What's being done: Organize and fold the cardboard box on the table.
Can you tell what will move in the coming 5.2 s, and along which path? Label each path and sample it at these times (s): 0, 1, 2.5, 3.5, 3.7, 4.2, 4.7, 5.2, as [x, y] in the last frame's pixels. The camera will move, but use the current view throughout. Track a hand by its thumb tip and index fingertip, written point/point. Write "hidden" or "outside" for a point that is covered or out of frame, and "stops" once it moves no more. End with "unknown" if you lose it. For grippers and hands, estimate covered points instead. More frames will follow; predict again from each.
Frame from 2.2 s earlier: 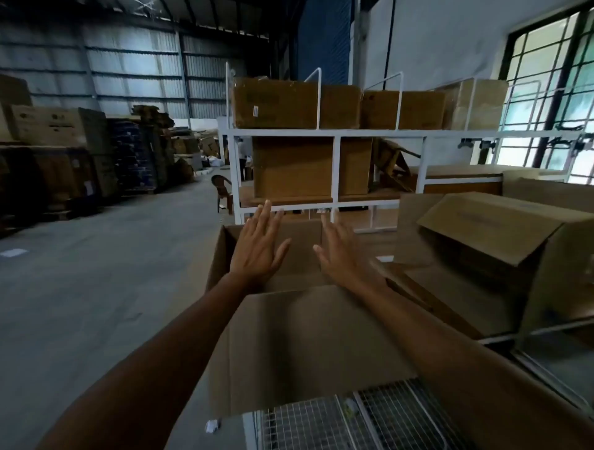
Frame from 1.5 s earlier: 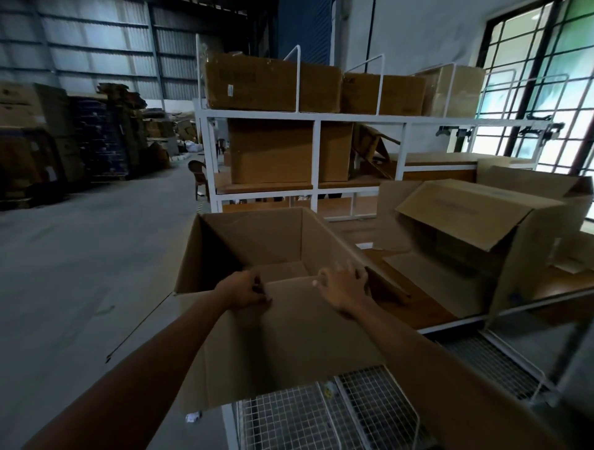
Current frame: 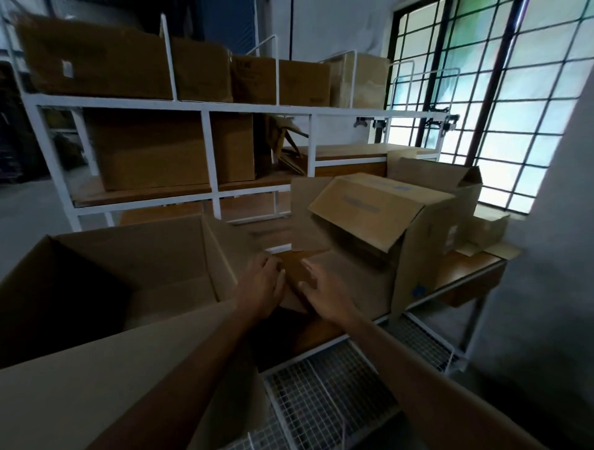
large open cardboard box: [139, 311] [259, 269] stops
medium shallow cardboard box: [376, 237] [376, 228] [365, 228] [315, 284] [307, 285] [300, 290] [295, 291] [289, 257]
left hand: [282, 271]/[279, 269] [373, 209]/[362, 204] [426, 182]/[416, 186] [418, 256]/[402, 249] [420, 257]/[408, 256] [409, 271]/[397, 274] [404, 263]/[396, 267] [456, 187]/[445, 192]
right hand: [298, 282]/[304, 258] [413, 200]/[408, 197] [426, 177]/[421, 187] [419, 248]/[414, 259] [420, 256]/[418, 265] [411, 262]/[404, 258] [413, 263]/[408, 264] [456, 198]/[464, 183]

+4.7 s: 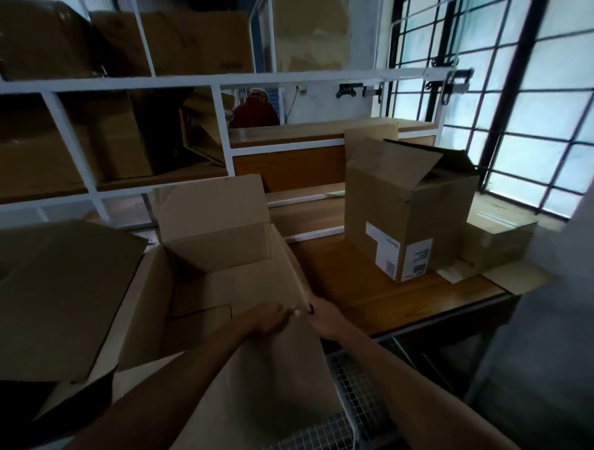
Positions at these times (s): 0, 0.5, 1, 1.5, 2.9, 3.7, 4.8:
medium shallow cardboard box: [223, 306] [296, 246] stops
tall cardboard box with white labels: [408, 209] [408, 209] [406, 215] [407, 220] [404, 218] [409, 210] [440, 207]
left hand: [286, 306]/[286, 307] [346, 197]/[346, 202] [449, 155]/[434, 158] [440, 166]/[429, 153] [390, 179]/[387, 189] [400, 173]/[395, 173] [439, 161]/[425, 164]
right hand: [292, 309]/[300, 305] [356, 214]/[380, 186] [460, 185]/[462, 172] [462, 174]/[456, 170] [412, 184]/[409, 192] [417, 171]/[410, 169] [464, 154]/[463, 162]

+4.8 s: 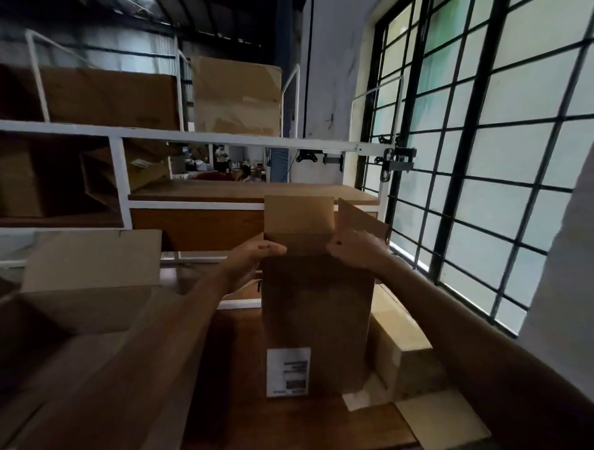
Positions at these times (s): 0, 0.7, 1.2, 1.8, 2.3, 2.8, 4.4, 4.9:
tall cardboard box with white labels: [316, 306] [300, 311] [269, 311] [258, 312] [240, 301] [248, 302] stops
small cardboard box with printed symbols: [404, 348] [404, 348] [404, 348] [404, 348] [404, 348] [404, 348] [441, 347] [461, 304]
left hand: [287, 251]/[288, 249] [299, 287]/[282, 299] [219, 281]/[211, 267] [216, 268]/[216, 240] [288, 240]/[283, 241] [381, 266]/[377, 287] [389, 304]/[386, 314] [409, 278]/[403, 278]
right hand: [326, 246]/[334, 254] [330, 312]/[338, 281] [300, 273]/[300, 262] [295, 279]/[300, 263] [288, 275]/[296, 262] [403, 315]/[400, 315] [468, 332]/[472, 319] [512, 287]/[507, 292]

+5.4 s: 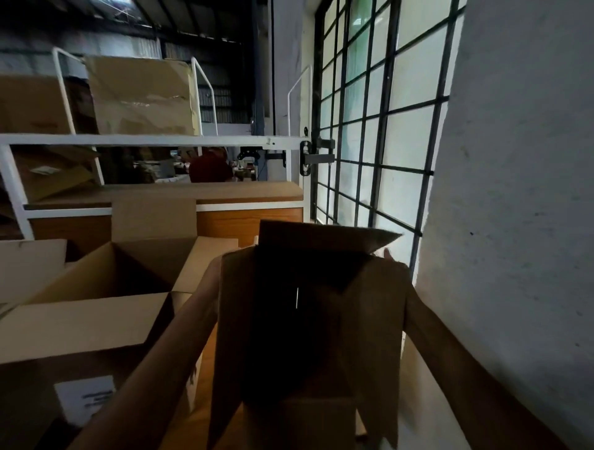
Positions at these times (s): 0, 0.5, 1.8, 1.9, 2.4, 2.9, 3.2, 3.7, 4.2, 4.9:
small cardboard box with printed symbols: [309, 328] [303, 349] [302, 348] [300, 348] [300, 346] [289, 325] [290, 325] [291, 331] stops

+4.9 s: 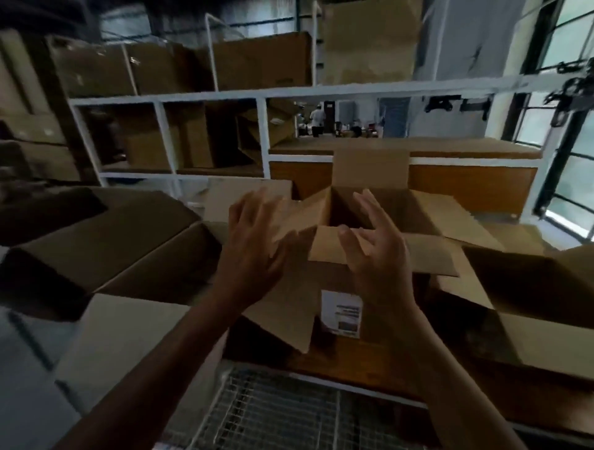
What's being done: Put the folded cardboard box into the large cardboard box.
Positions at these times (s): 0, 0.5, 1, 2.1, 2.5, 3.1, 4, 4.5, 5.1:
medium shallow cardboard box: [190, 288] [190, 288] [190, 288] [190, 288] [190, 288] [187, 274] [213, 289] [148, 298] outside
left hand: [298, 231]/[279, 195] [56, 241]/[38, 212] outside [40, 179]/[43, 165] [42, 222]/[53, 208] [111, 280]/[106, 279] [139, 285]/[155, 269] unknown
right hand: [341, 223]/[356, 190] [96, 228]/[108, 203] [14, 202]/[16, 181] [55, 188]/[67, 173] [64, 232]/[82, 219] [123, 303]/[130, 318] unknown

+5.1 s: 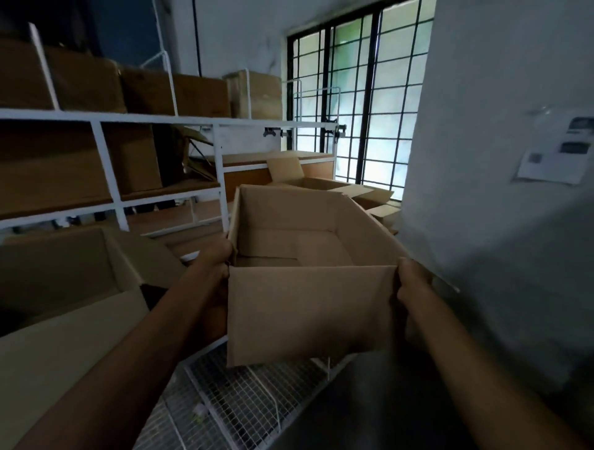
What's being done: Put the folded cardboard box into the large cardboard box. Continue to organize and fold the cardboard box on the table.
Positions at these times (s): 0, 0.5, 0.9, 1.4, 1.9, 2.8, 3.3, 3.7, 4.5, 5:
medium shallow cardboard box: [311, 260] [245, 225] [71, 228] outside outside outside outside outside outside outside
left hand: [227, 252]/[230, 234] [107, 189]/[118, 165] outside outside outside outside outside outside outside [49, 213]/[47, 187]
right hand: [394, 260]/[395, 266] [365, 234]/[363, 239] [214, 208]/[220, 217] [67, 211]/[91, 224] [55, 225]/[79, 218] outside outside outside/[10, 286] [70, 269]/[87, 254] [125, 222]/[142, 182]

